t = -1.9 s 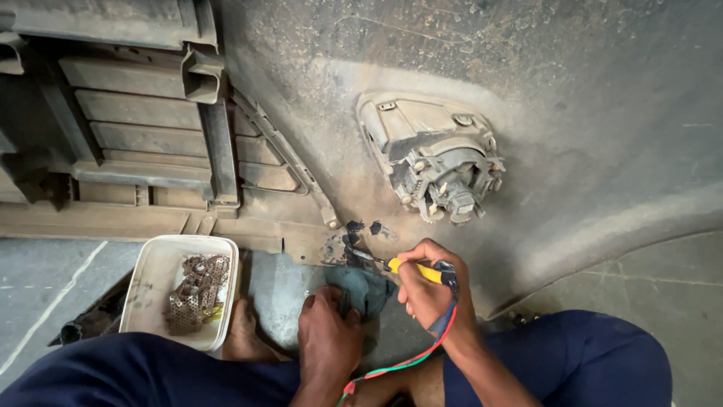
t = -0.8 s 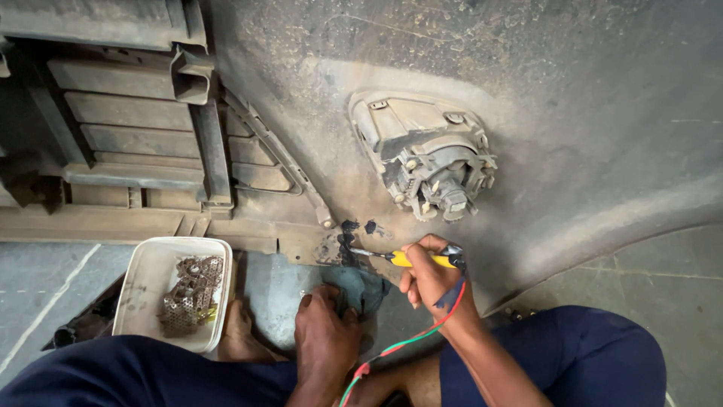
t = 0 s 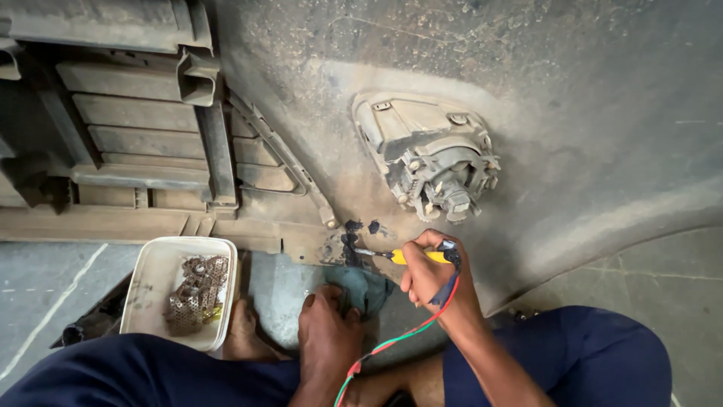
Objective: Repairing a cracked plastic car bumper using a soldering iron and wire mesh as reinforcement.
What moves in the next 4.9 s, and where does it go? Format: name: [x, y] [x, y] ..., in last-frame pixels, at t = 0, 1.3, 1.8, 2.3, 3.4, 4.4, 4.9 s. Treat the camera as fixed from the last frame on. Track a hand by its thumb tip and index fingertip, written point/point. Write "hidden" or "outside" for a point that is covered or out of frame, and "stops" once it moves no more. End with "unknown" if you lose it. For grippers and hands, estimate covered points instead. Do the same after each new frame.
yellow-handled soldering iron: [407, 257] [409, 267] [412, 258] [410, 255] [447, 257] [471, 252] [439, 252]
left hand: [354, 312]/[336, 292] [351, 313]/[333, 294] [344, 306]/[335, 292] [340, 297]/[333, 289] [351, 249]/[340, 245] [360, 238]/[342, 230] [349, 291]/[345, 285]
right hand: [407, 247]/[405, 261] [407, 260]/[401, 263] [399, 252]/[395, 257] [407, 245]/[405, 257] [434, 252]/[432, 258] [464, 250]/[462, 249] [439, 244]/[428, 251]

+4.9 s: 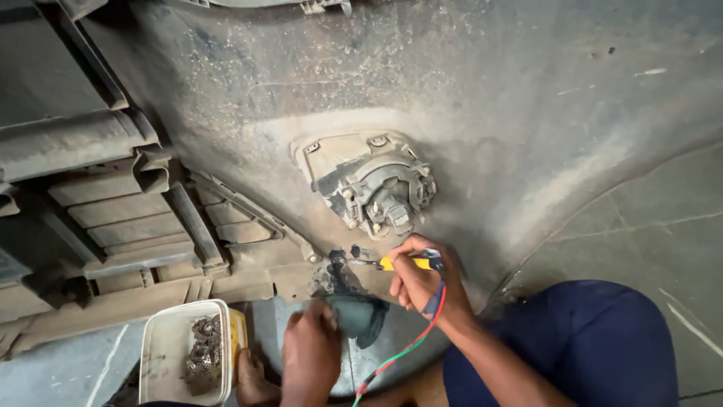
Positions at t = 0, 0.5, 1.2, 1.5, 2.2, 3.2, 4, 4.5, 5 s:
yellow-handled soldering iron: [398, 263] [381, 267] [367, 263] [361, 263] [345, 262] [375, 268] [368, 273] [360, 270] [360, 268]
left hand: [329, 318]/[324, 313] [338, 328]/[325, 342] [340, 332]/[323, 343] [339, 336]/[322, 341] [329, 342]/[319, 349] [328, 337]/[313, 346] stops
right hand: [395, 256]/[389, 264] [383, 258]/[376, 262] [363, 253]/[362, 257] [341, 261]/[348, 265] [333, 254]/[342, 266] [377, 258]/[371, 265] [368, 262]/[361, 269] [355, 263]/[353, 271] [349, 263]/[351, 272]

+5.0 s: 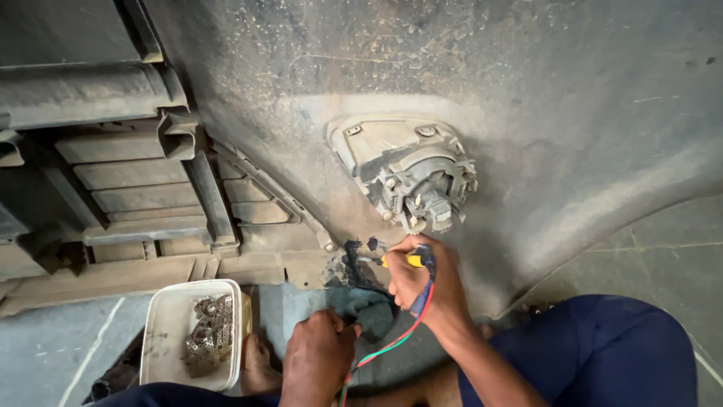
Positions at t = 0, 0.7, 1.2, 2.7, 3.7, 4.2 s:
left hand: [358, 327]/[342, 336] [360, 326]/[344, 330] [360, 326]/[343, 328] [358, 323]/[343, 331] [358, 323]/[345, 332] [343, 323]/[333, 315]
right hand: [390, 255]/[389, 265] [401, 252]/[397, 260] [400, 256]/[393, 258] [402, 247]/[399, 261] [402, 248]/[398, 260] [410, 253]/[407, 264]

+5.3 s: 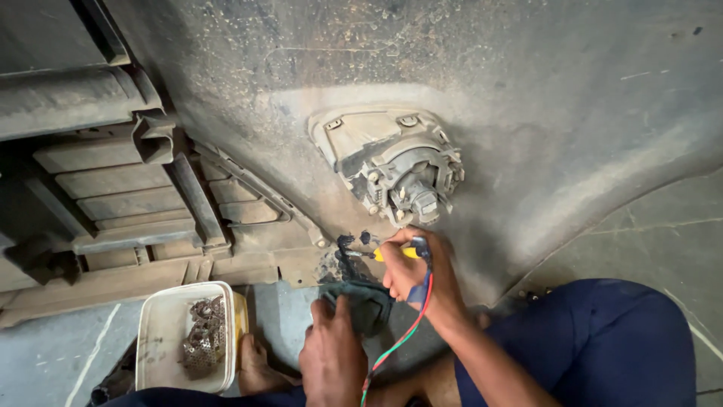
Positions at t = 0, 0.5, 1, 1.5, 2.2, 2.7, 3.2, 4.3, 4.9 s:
yellow-handled soldering iron: [393, 254] [391, 262] [402, 260] [414, 250] [426, 256] [464, 263] [458, 266] [443, 299] [423, 288]
teal cloth rag: [356, 304] [349, 303] [353, 303] [349, 300] [378, 293] [382, 301] [380, 303] [363, 294] [347, 304]
left hand: [357, 339]/[343, 304] [352, 334]/[346, 317] [329, 323]/[323, 295] [292, 286]/[298, 284] [349, 253]/[350, 237] [355, 279]/[357, 260] [358, 278]/[353, 266] [338, 275]/[336, 264] [381, 348]/[373, 329]
right hand: [385, 247]/[382, 255] [384, 256]/[379, 261] [392, 254]/[389, 262] [395, 246]/[397, 260] [409, 257]/[420, 263] [444, 263]/[453, 260] [438, 269]/[447, 261] [423, 294]/[427, 288] [407, 285]/[410, 279]

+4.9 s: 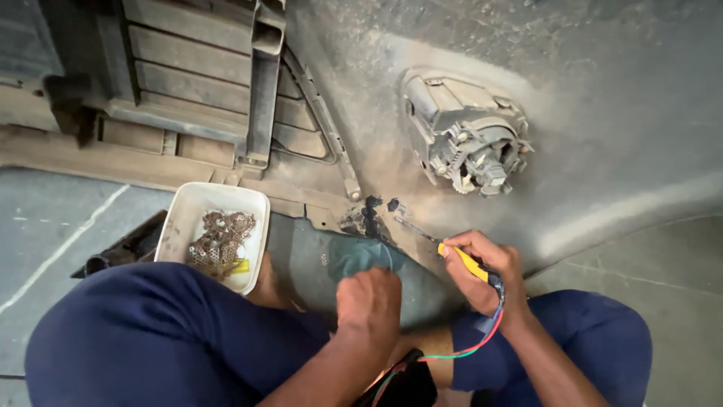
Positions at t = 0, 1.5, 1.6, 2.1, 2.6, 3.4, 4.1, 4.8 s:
yellow-handled soldering iron: [460, 258] [434, 211] [434, 210] [438, 207] [438, 205] [436, 206] [439, 215] [427, 210]
teal cloth rag: [364, 259] [346, 252] stops
left hand: [386, 308]/[380, 289] [403, 335]/[386, 300] [398, 327]/[386, 291] [396, 320]/[386, 277] [394, 323]/[384, 279] [393, 318]/[385, 278] [388, 309]/[382, 276] [389, 312]/[384, 279]
right hand: [446, 252]/[448, 247] [418, 208]/[419, 208] [419, 207]/[419, 207] [422, 206]/[420, 206] [421, 204]/[421, 204] [419, 205]/[419, 203] [424, 216]/[422, 210] [413, 209]/[411, 205]

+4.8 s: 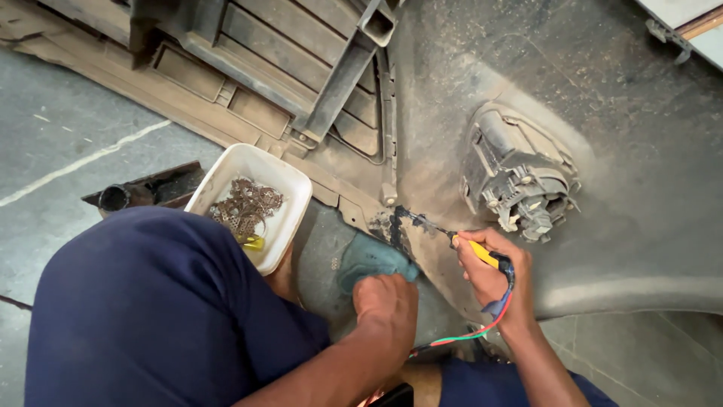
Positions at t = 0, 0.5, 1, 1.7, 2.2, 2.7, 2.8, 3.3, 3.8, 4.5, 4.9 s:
yellow-handled soldering iron: [472, 246] [472, 246] [465, 261] [470, 245] [462, 257] [457, 274] stops
left hand: [397, 332]/[398, 298] [395, 329]/[395, 303] [393, 335]/[397, 297] [396, 327]/[397, 299] [392, 326]/[395, 301] [388, 344]/[397, 298] [388, 347]/[396, 297] [394, 322]/[396, 295] [394, 320]/[396, 302] [391, 326]/[395, 298] [390, 326]/[394, 302]
right hand: [460, 241]/[456, 237] [460, 239]/[457, 236] [454, 259]/[456, 248] [457, 239]/[455, 236] [452, 252]/[452, 242] [446, 268]/[450, 259] stops

